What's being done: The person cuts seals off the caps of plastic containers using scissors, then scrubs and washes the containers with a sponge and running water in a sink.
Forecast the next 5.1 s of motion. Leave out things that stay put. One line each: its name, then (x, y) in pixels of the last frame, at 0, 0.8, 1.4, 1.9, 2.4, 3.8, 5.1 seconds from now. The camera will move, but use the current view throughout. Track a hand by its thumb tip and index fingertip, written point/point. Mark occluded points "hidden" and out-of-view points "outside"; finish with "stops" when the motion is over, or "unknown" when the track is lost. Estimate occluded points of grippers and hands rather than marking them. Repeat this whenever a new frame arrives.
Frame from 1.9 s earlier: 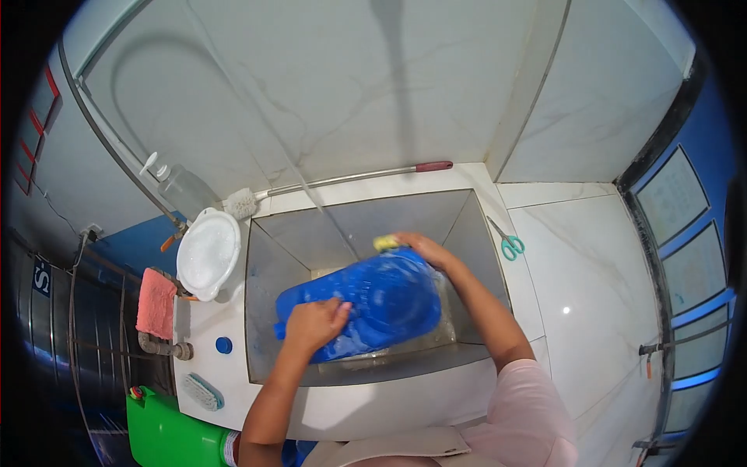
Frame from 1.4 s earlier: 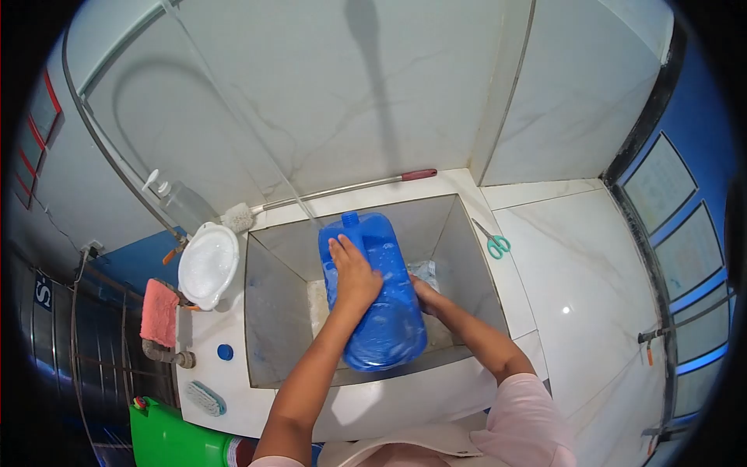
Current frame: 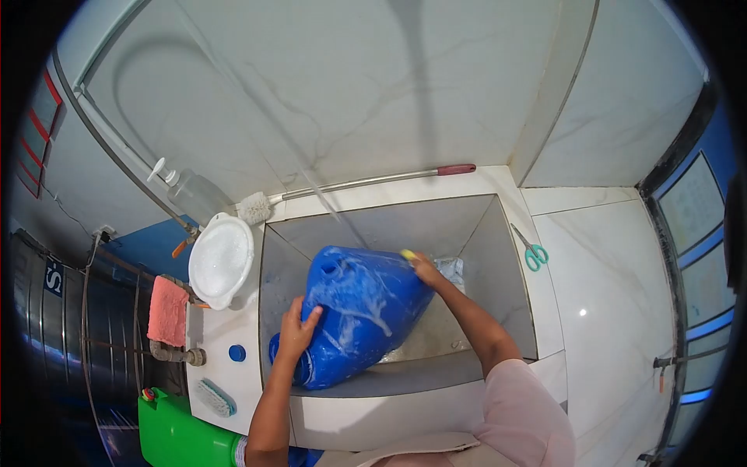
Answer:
large blue plastic water container: (356, 313) (351, 318) (374, 332) (354, 341) (350, 321) (362, 294) (359, 296)
yellow sponge: (409, 256) (371, 313) (390, 279) (290, 256) (217, 279) stops
large blue screw lid: (278, 350) (352, 306) (421, 260) (375, 300) (320, 261) (392, 217) (378, 232)
left hand: (322, 309)/(314, 300) (305, 274)/(294, 272) (367, 306)/(346, 300) (343, 336)/(328, 323) (324, 315)/(312, 311) (345, 249)/(337, 236) (345, 254)/(329, 244)
right hand: (403, 259)/(401, 254) (368, 337)/(371, 310) (404, 304)/(391, 281) (288, 277)/(288, 272) (318, 199)/(318, 199) (308, 201)/(306, 207) (314, 194)/(324, 201)

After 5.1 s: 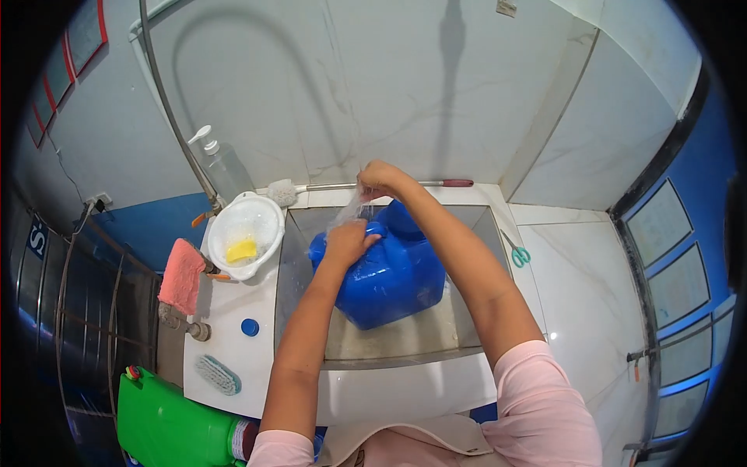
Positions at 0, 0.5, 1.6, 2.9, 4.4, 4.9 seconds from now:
large blue plastic water container: (383, 272) (403, 274) (394, 292) (357, 321) (389, 281) (380, 286)
large blue screw lid: (405, 218) (450, 226) (480, 226) (378, 202) (560, 295) (560, 295)
left hand: (376, 234)/(361, 226) (410, 260)/(401, 247) (379, 292)/(376, 279) (335, 341)/(329, 330) (355, 266)/(349, 265) (348, 275)/(340, 271)
right hand: (359, 181)/(362, 188) (426, 235)/(444, 207) (484, 222)/(469, 202) (370, 237)/(366, 233) (497, 288)/(508, 281) (379, 192)/(374, 184)

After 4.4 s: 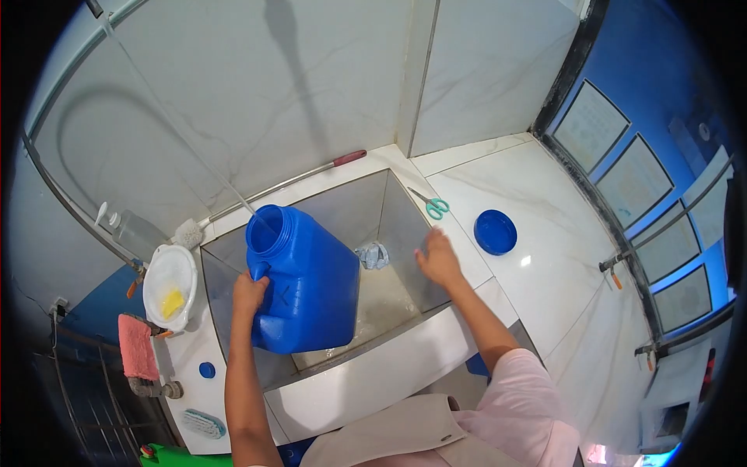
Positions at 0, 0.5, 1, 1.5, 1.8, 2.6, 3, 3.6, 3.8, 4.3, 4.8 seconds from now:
large blue plastic water container: (303, 283) (299, 289) (286, 302) (297, 267) (288, 281) (277, 291) (278, 294) (186, 297) (127, 287) (146, 294) (178, 308)
left hand: (265, 281)/(261, 280) (264, 290)/(258, 289) (250, 302)/(247, 308) (270, 233)/(253, 222) (268, 252)/(257, 253) (136, 279)/(134, 289) (137, 278)/(132, 278) (200, 396)/(217, 378) (151, 422)/(162, 399) (166, 423)/(171, 401) (184, 423)/(192, 406)
right hand: (419, 250)/(430, 238) (262, 201)/(257, 194) (255, 224)/(258, 226) (241, 210)/(237, 215) (250, 224)/(252, 219) (260, 265)/(252, 241) (261, 268)/(251, 246) (128, 168)/(144, 142) (102, 141)/(128, 115) (102, 161)/(126, 130) (128, 175)/(150, 150)

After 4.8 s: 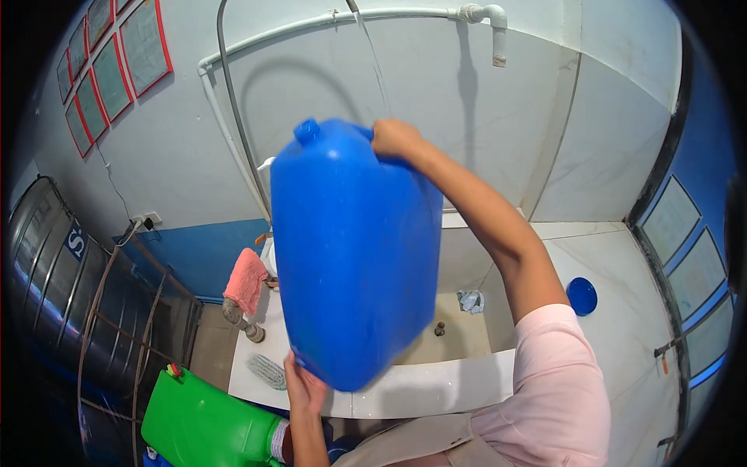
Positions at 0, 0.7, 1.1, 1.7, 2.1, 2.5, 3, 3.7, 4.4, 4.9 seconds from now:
large blue plastic water container: (356, 251) (403, 244) (487, 247) (450, 261) (433, 293) (417, 293) (430, 280) (408, 301) (423, 284) (432, 289)
left hand: (281, 351)/(296, 341) (252, 308)/(264, 277) (538, 207)/(512, 166) (400, 217)/(384, 209) (425, 284)/(413, 279) (395, 279)/(381, 277) (425, 244)/(413, 230) (377, 280)/(372, 297) (412, 261)/(394, 259) (368, 303)/(378, 306)
right hand: (358, 141)/(375, 135) (456, 217)/(449, 208) (485, 270)/(477, 266) (517, 237)/(516, 228) (426, 265)/(418, 248) (408, 215)/(403, 218) (400, 209)/(396, 212) (410, 217)/(405, 221) (406, 224)/(404, 226) (415, 273)/(410, 242)

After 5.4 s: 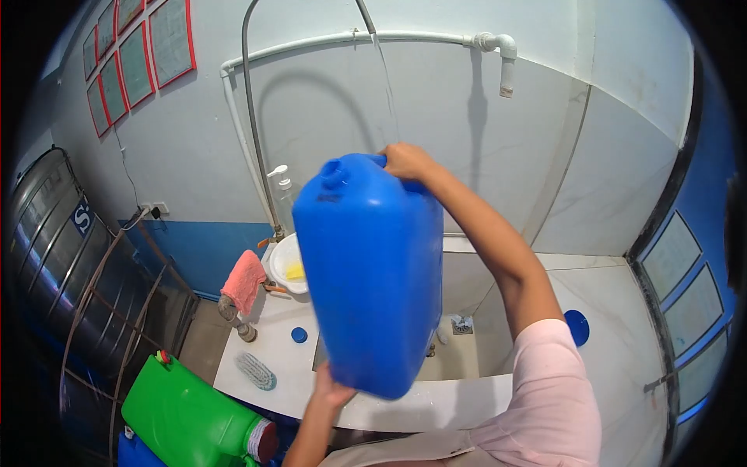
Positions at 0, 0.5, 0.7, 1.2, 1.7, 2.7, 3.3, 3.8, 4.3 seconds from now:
large blue plastic water container: (371, 271) (351, 271) (325, 231) (340, 241) (350, 258) (484, 261) stops
orange and metal valve lever: (278, 288) hidden hidden hidden hidden (272, 285) (262, 275) (265, 275) (269, 278)
left hand: (326, 348)/(345, 344) (263, 353)/(287, 344) (235, 335)/(255, 322) (251, 338)/(268, 329) (256, 342)/(273, 332) (273, 281)/(276, 281) (265, 273)/(265, 268) (272, 273)/(259, 267) (277, 279)/(260, 266)
right hand: (376, 172)/(379, 160) (370, 169)/(387, 164) (374, 140)/(388, 139) (367, 148)/(388, 146) (388, 167)/(397, 165) (459, 307)/(450, 304) stops

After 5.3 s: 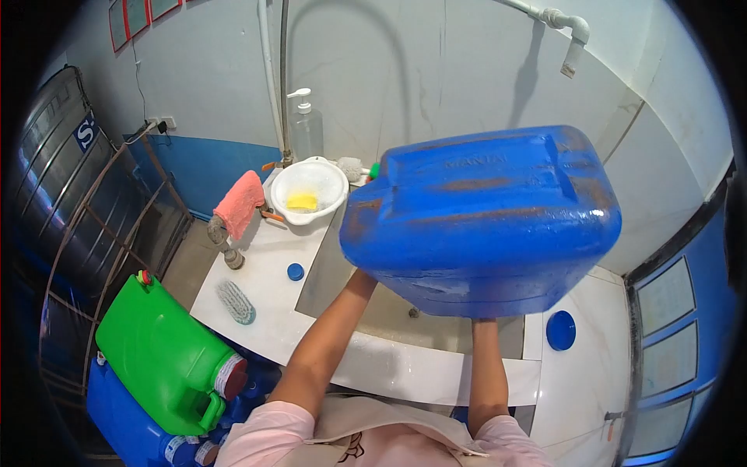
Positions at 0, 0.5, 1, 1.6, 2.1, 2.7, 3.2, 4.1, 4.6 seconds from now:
large blue plastic water container: (481, 222) (439, 286) (456, 314) (457, 313) (457, 313) (471, 317) (468, 319) (462, 317) (463, 316)
large blue screw lid: (560, 330) (560, 330) (560, 330) (560, 330) (560, 330) (562, 328) (514, 254) (436, 201) (431, 198)
small blue cap: (295, 272) (330, 252) (366, 231) (415, 213) (417, 203) (433, 304) hidden hidden hidden
left hand: (355, 237)/(365, 224) (307, 278)/(306, 264) (368, 219)/(372, 220) (420, 203)/(423, 205) (421, 190)/(426, 189) (447, 311)/(442, 295) (447, 323)/(449, 303) (455, 322)/(451, 301) (451, 317)/(438, 307)
right hand: (485, 276)/(483, 269) (516, 278)/(521, 273) (493, 325)/(494, 306) (417, 188)/(418, 190) (421, 178)/(422, 182) (549, 325)/(562, 324) (511, 275)/(507, 265) (428, 228)/(422, 220) (428, 226)/(422, 221)

